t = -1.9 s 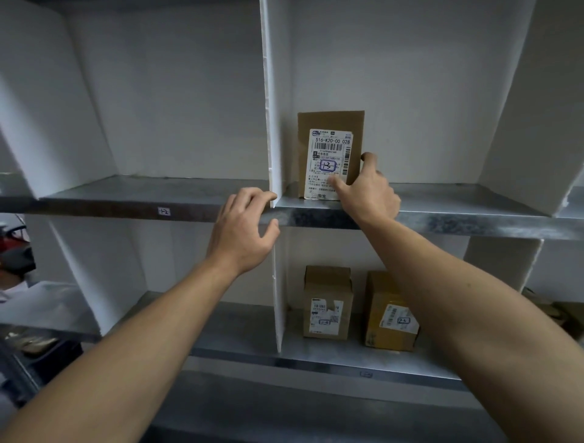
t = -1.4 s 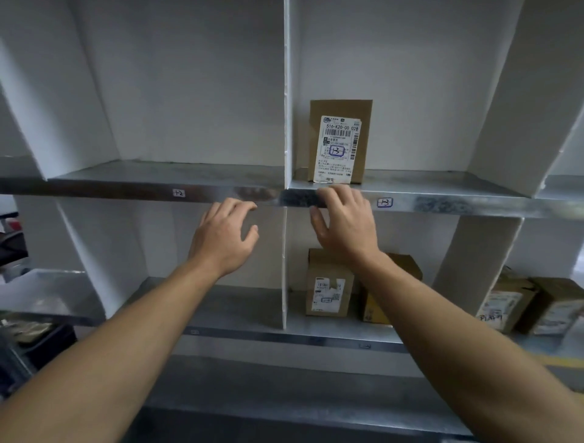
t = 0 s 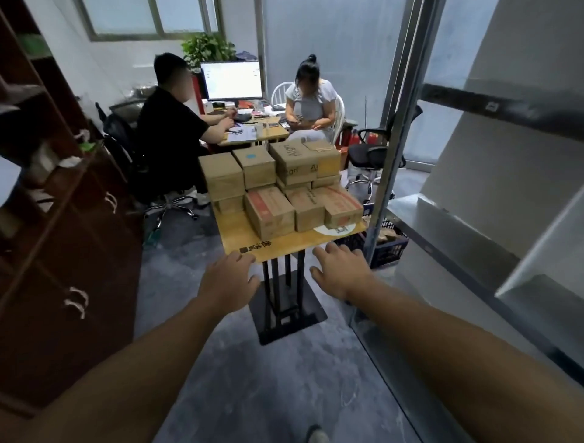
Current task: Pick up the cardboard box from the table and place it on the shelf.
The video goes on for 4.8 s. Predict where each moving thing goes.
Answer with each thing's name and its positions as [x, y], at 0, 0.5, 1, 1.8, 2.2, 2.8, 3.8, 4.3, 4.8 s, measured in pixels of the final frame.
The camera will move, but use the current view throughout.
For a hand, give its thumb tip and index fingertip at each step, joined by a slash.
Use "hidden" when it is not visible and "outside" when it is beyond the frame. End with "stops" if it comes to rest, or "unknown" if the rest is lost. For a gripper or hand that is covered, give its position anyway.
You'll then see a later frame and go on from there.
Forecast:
cardboard box with straight red stripe: [269, 212] [269, 212] [269, 212] [256, 219] [256, 224] [255, 214] [264, 217] [264, 219] [256, 223]
left hand: [257, 274]/[253, 259] [265, 233]/[261, 224] [259, 213]/[256, 211] [247, 216]/[235, 212] [240, 220]/[232, 220] [249, 204]/[242, 204] [243, 216]/[241, 217] [251, 213]/[244, 215] [249, 219]/[239, 213]
right hand: [312, 265]/[318, 255] [301, 228]/[303, 221] [283, 209]/[284, 206] [265, 210]/[266, 204] [270, 211]/[271, 203] [267, 198]/[265, 195] [274, 204]/[273, 195] [277, 207]/[273, 198] [268, 207]/[272, 203]

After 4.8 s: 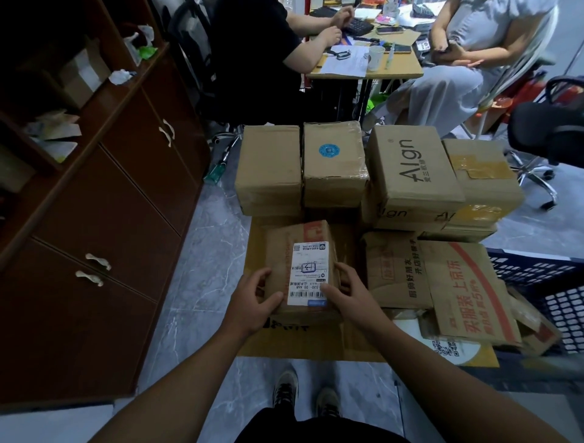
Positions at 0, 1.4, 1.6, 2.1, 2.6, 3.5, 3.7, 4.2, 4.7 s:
cardboard box with straight red stripe: [301, 271] [304, 280] [312, 284] [335, 370] outside hidden hidden hidden hidden
left hand: [280, 291]/[270, 268] [281, 302]/[266, 274] [285, 301]/[274, 269] [261, 371]/[272, 336] outside unknown
right hand: [320, 285]/[333, 262] [329, 304]/[337, 271] [329, 310]/[348, 278] [348, 410]/[395, 391] outside unknown

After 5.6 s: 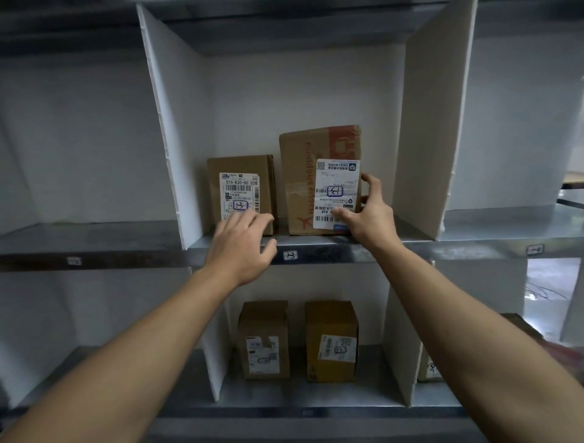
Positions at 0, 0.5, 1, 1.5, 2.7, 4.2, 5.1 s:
cardboard box with straight red stripe: [321, 181] [323, 182] [309, 187] hidden hidden hidden hidden
left hand: [274, 237]/[270, 215] [252, 264]/[248, 238] [90, 365]/[91, 332] outside outside outside outside
right hand: [338, 207]/[360, 175] [339, 211]/[361, 179] [167, 340]/[175, 316] outside outside outside outside

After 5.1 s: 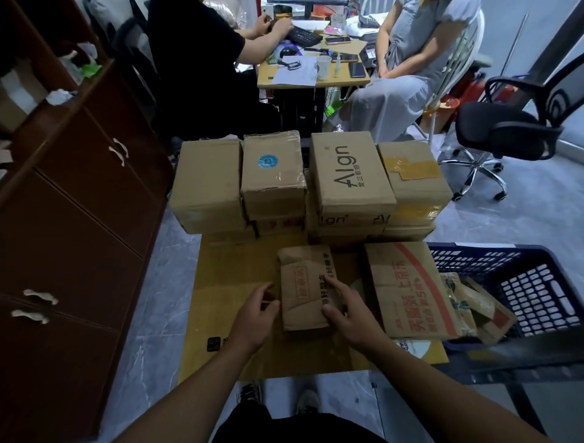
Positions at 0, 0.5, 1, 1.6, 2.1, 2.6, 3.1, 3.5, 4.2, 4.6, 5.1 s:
small crumpled box with handwritten label: [307, 287] [305, 280] [314, 286] [311, 285] [319, 286] [316, 285] [316, 291] [334, 312] outside hidden hidden
left hand: [278, 298]/[274, 281] [280, 296]/[272, 273] [290, 302]/[285, 280] [288, 307]/[282, 283] [296, 310]/[288, 281] [295, 305]/[286, 277] [283, 302]/[278, 274] [273, 323]/[283, 301] outside unknown
right hand: [323, 306]/[326, 275] [327, 303]/[332, 276] [317, 296]/[329, 266] [337, 300]/[339, 275] [333, 302]/[346, 281] [324, 303]/[341, 276] [322, 310]/[338, 286] [325, 340]/[352, 328] outside unknown

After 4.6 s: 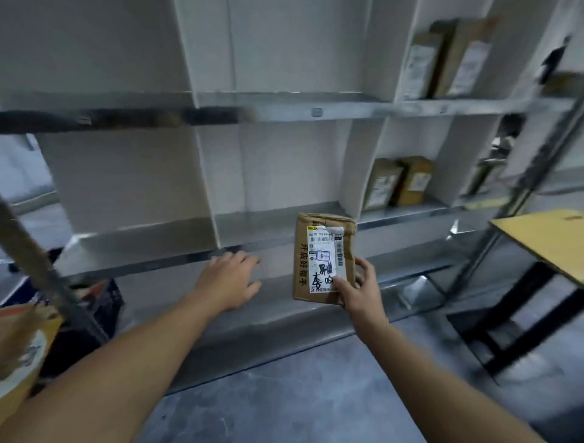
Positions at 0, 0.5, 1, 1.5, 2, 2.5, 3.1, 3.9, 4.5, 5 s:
small crumpled box with handwritten label: [324, 258] [491, 243] [544, 190] [559, 122] [562, 83] [541, 65] [494, 74] [484, 72] [481, 81] [481, 81]
left hand: [262, 279]/[258, 255] [424, 252]/[423, 224] [491, 194]/[488, 176] [509, 141]/[505, 127] [529, 106]/[523, 91] [522, 93]/[516, 80] [506, 88]/[496, 81] [503, 94]/[490, 86] [488, 116]/[479, 107] [422, 198]/[405, 187]
right hand: [335, 280]/[350, 261] [510, 264]/[536, 252] [560, 205]/outside [573, 136]/outside [583, 98]/outside [565, 78]/[577, 66] [524, 80]/[534, 63] [515, 80]/[524, 65] [524, 102]/[522, 92] [438, 181]/[427, 175]

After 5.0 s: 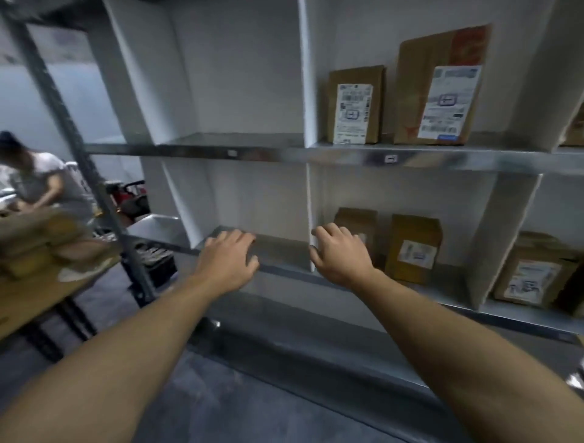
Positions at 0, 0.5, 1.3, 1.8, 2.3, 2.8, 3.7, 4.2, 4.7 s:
flat cardboard box with red arc and lettering: [84, 252] [84, 252] [84, 252] [84, 252] [84, 252] [84, 252] [86, 255] [82, 251] [73, 245]
left hand: [257, 254]/[253, 236] [117, 343]/[113, 335] [57, 309]/[45, 308] [31, 282]/[27, 283] [48, 256]/[48, 255] [69, 251]/[68, 250] [64, 261]/[61, 262] [53, 247]/[55, 248] [56, 247]/[55, 241]
right hand: [310, 245]/[316, 235] [167, 314]/[178, 303] [105, 284]/[111, 279] [74, 264]/[83, 262] [75, 246]/[80, 242] [86, 242]/[94, 241] [90, 251]/[96, 244] [89, 251]/[95, 247] [67, 240]/[75, 234]

